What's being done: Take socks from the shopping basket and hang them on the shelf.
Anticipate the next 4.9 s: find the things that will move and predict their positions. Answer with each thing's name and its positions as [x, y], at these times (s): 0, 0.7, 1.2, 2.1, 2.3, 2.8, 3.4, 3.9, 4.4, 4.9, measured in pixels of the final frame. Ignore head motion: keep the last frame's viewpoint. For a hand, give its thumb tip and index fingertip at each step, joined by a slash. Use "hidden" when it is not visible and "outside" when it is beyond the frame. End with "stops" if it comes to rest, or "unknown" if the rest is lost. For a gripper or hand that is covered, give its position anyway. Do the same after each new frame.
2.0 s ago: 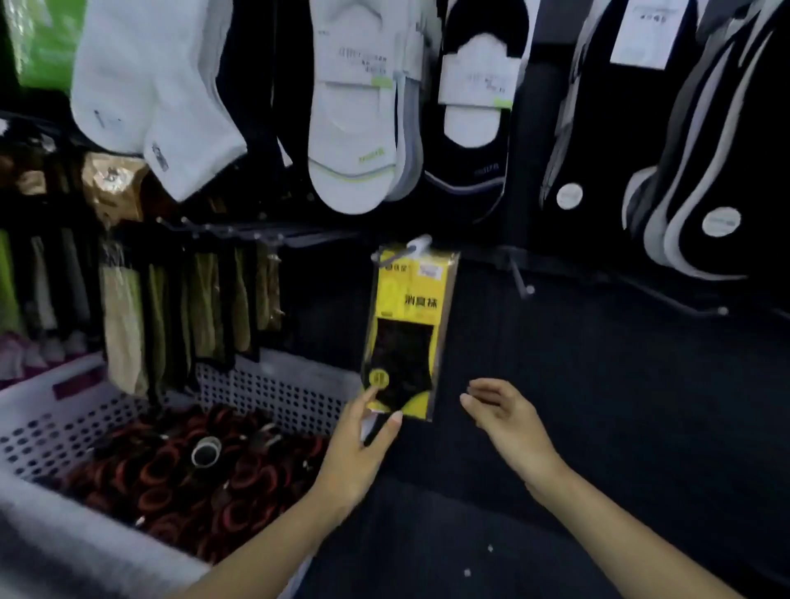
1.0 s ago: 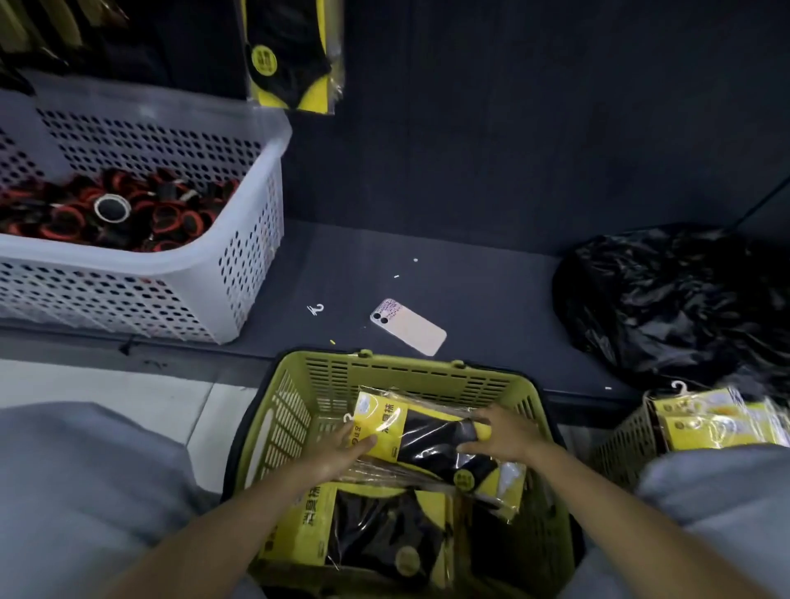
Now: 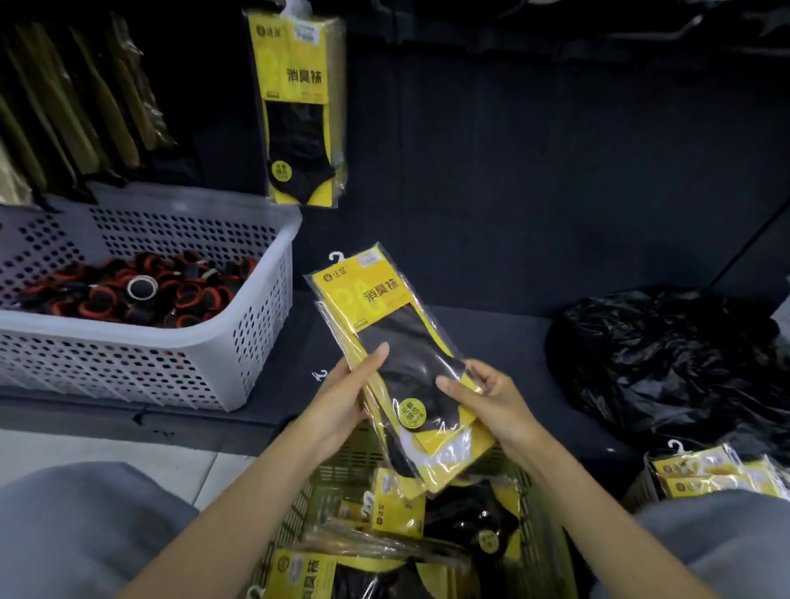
yellow pack of plain black socks: [397, 352] [355, 236] [295, 160] [275, 104] [264, 43] hidden hidden hidden hidden hidden
yellow pack of white socks with green logo: hidden [334, 372] [88, 131] [8, 68] [112, 105] [211, 97] [248, 109] outside stops
yellow pack of black socks with red logo: hidden hidden hidden hidden hidden [133, 164] [104, 164] [227, 203] [275, 165] [280, 146]
yellow pack of grey socks: hidden hidden hidden hidden hidden hidden hidden [119, 38] [107, 140] [86, 127]
left hand: [391, 351]/[393, 352] [334, 235]/[326, 221] [119, 97]/[150, 149] [78, 62]/[77, 136] [146, 74]/[178, 118] [63, 25]/[42, 107] [12, 7]/outside [180, 70]/[183, 89] [42, 17]/[16, 93] outside
right hand: [435, 384]/[435, 371] [376, 181]/[382, 188] [314, 94]/[313, 107] [298, 77]/[313, 75] [205, 68]/[226, 73] [282, 54]/[280, 50] [309, 94]/[310, 103] [240, 78]/[254, 90] [285, 45]/[293, 49] [286, 59]/[299, 75]

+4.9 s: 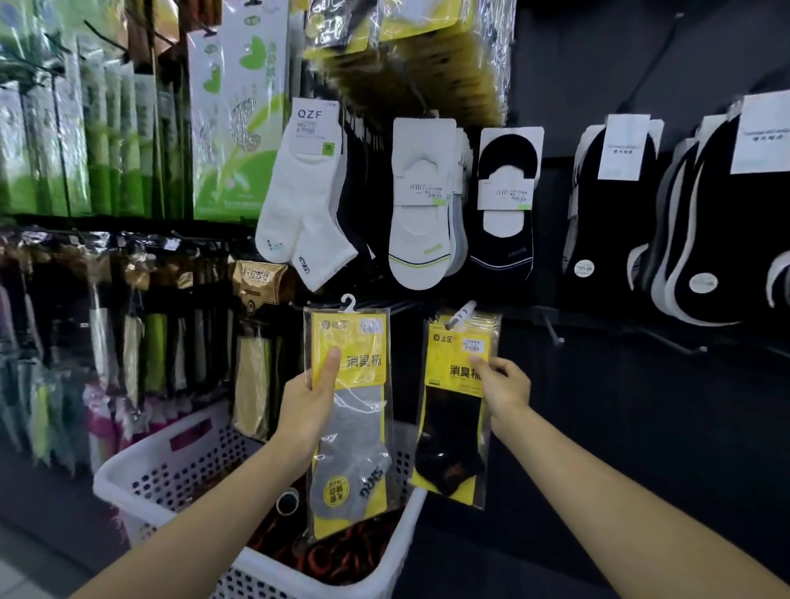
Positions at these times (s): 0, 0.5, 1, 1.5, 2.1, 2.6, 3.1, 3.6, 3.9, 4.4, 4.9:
yellow pack of black socks with red logo: [454, 414] [456, 450] [435, 491] outside outside [514, 525] [453, 438] [462, 395] [462, 395] hidden hidden
yellow pack of grey socks: [351, 422] [391, 431] [410, 355] [482, 448] [506, 452] [436, 481] [330, 419] [376, 437] [440, 466] [446, 428] [461, 390]
left hand: [338, 347]/[310, 391] [385, 361]/[395, 395] [439, 382]/[433, 379] [532, 493]/[519, 472] [549, 494]/[545, 483] [437, 417]/[445, 416] [317, 346]/[322, 354] [367, 364]/[376, 376] [443, 391]/[445, 392] [424, 376]/[411, 357] [445, 370]/[423, 356]
right hand: [471, 355]/[476, 362] [471, 363]/[464, 362] [469, 343]/[474, 328] [567, 466]/[564, 465] [597, 470]/[593, 469] [541, 432]/[529, 429] [468, 354]/[470, 359] [502, 369]/[499, 377] [465, 385]/[457, 382] [461, 357]/[460, 369] [481, 376]/[486, 385]

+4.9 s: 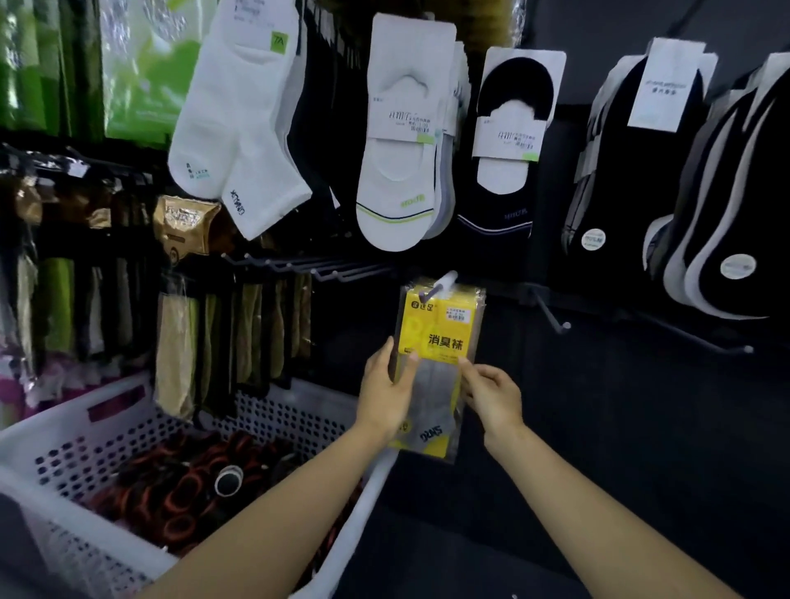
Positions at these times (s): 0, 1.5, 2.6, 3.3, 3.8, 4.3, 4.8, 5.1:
yellow pack of grey socks: [432, 373] [423, 461] [423, 461] hidden hidden hidden hidden hidden
yellow pack of black socks with yellow emblem: hidden outside outside [420, 432] [428, 385] [449, 309] hidden hidden
yellow pack of black socks with red logo and round sticker: hidden hidden outside [272, 430] [315, 450] [418, 465] [414, 416] [424, 389]
yellow pack of white socks with green logo: hidden hidden hidden hidden hidden [310, 494] [264, 446] [285, 494]
left hand: [416, 350]/[391, 331] outside [403, 561]/[409, 585] [252, 336]/[261, 375] [304, 354]/[288, 395] [323, 355]/[279, 415] [282, 323]/[232, 383] [303, 359]/[259, 418]
right hand: [457, 359]/[462, 369] outside [526, 545]/[520, 544] [449, 345]/[446, 351] [465, 358]/[468, 362] [459, 372]/[450, 368] [441, 343]/[441, 367] [466, 370]/[451, 383]

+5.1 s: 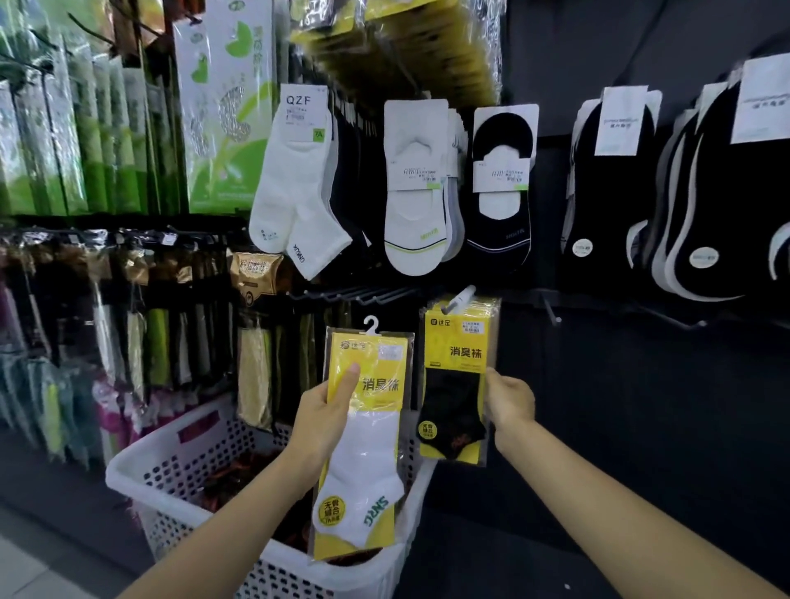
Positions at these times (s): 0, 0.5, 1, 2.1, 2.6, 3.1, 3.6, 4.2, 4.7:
yellow pack of black socks with red logo and round sticker: [454, 385] [460, 315] hidden hidden hidden hidden hidden hidden hidden
yellow pack of white socks with green logo: [364, 442] [466, 439] [450, 395] [476, 485] [476, 485] [476, 485] [476, 485] hidden hidden
yellow pack of black socks with red lettering: hidden hidden hidden outside outside outside [488, 553] [451, 424] [449, 393]
yellow pack of white socks with red lettering: hidden hidden hidden hidden hidden hidden [416, 532] [334, 402] [362, 420]
left hand: [359, 364]/[332, 409] [421, 356]/[432, 361] [442, 357]/[449, 345] outside outside outside [450, 482]/[445, 472] [317, 341]/[320, 345] [353, 351]/[358, 352]
right hand: [488, 367]/[477, 379] [482, 340]/[473, 356] [474, 349]/[478, 358] outside outside outside [522, 446]/[510, 440] [469, 345]/[458, 342] [485, 371]/[499, 367]

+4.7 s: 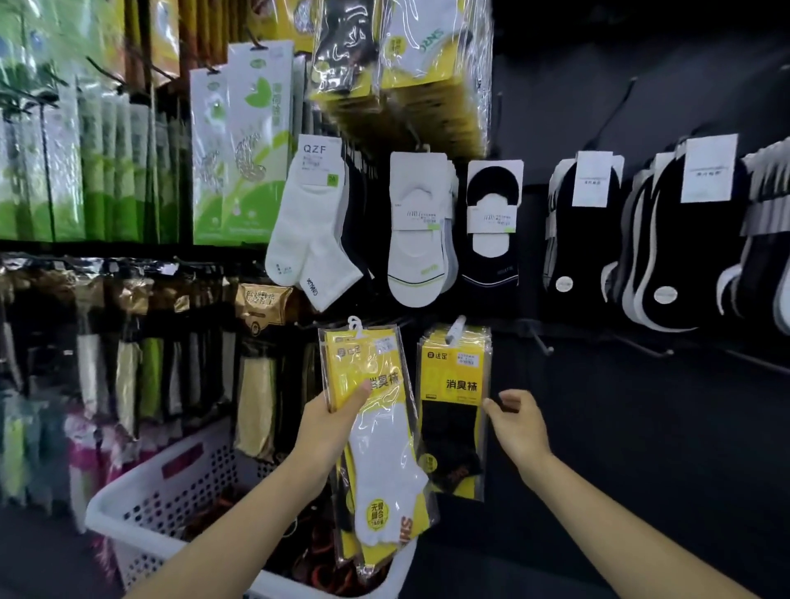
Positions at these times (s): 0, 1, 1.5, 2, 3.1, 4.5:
yellow pack of white socks with red lettering: [377, 445] [447, 448] [450, 424] [450, 424] hidden hidden
yellow pack of black socks with blue logo: hidden [347, 448] [381, 467] [473, 455] [457, 407] [457, 407]
left hand: [368, 379]/[371, 380] [325, 370]/[309, 416] [363, 391]/[347, 435] [432, 389]/[426, 377] outside outside
right hand: [484, 396]/[495, 393] [469, 380]/[469, 378] [485, 396]/[482, 411] [487, 373]/[480, 384] outside outside

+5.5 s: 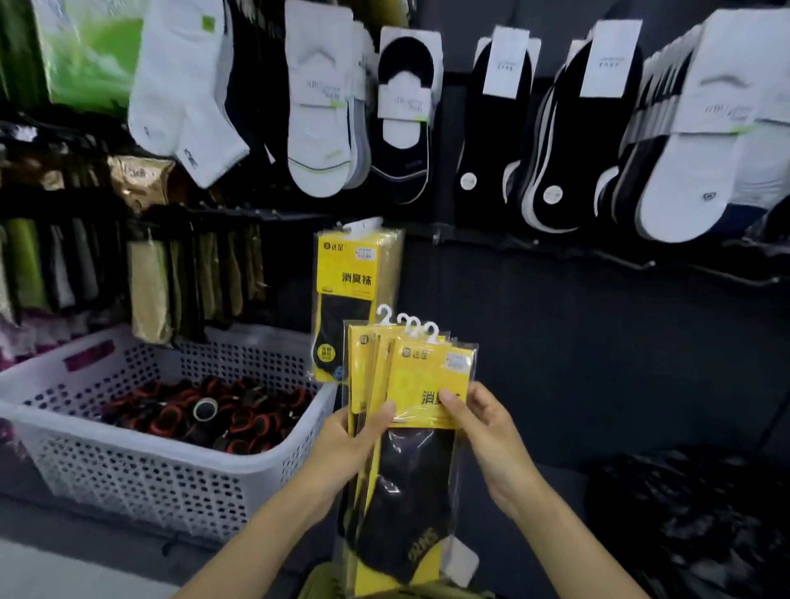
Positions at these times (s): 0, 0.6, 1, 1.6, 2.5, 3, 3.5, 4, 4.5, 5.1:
yellow pack of black socks with olive logo: [413, 463] [449, 346] [433, 330] [441, 255] hidden hidden hidden hidden hidden hidden
yellow pack of black socks with olive logo and round sticker: hidden [315, 335] [315, 332] [402, 370] [419, 334] [437, 280] stops
yellow pack of black socks with olive logo and round sticker: hidden hidden hidden hidden [334, 351] [398, 396] [437, 354] [384, 424] [393, 442] [387, 425]
yellow pack of black socks with round sticker: hidden hidden hidden hidden [277, 271] [356, 302] [333, 343] [352, 310] [372, 326] [371, 315]
left hand: [393, 407]/[390, 404] [293, 274]/[288, 292] [294, 276]/[277, 312] [379, 312]/[373, 320] [308, 284]/[293, 329] [389, 313]/[365, 324] [321, 290]/[313, 335] [382, 339]/[374, 326] [401, 360]/[388, 340] [400, 336]/[385, 326]
right hand: [441, 393]/[434, 390] [457, 280]/[454, 285] [449, 292]/[447, 297] [426, 306]/[426, 306] [451, 287]/[450, 292] [423, 319]/[416, 319] [456, 289]/[448, 282] [436, 314]/[438, 301] [435, 328]/[434, 329] [436, 347]/[443, 327]

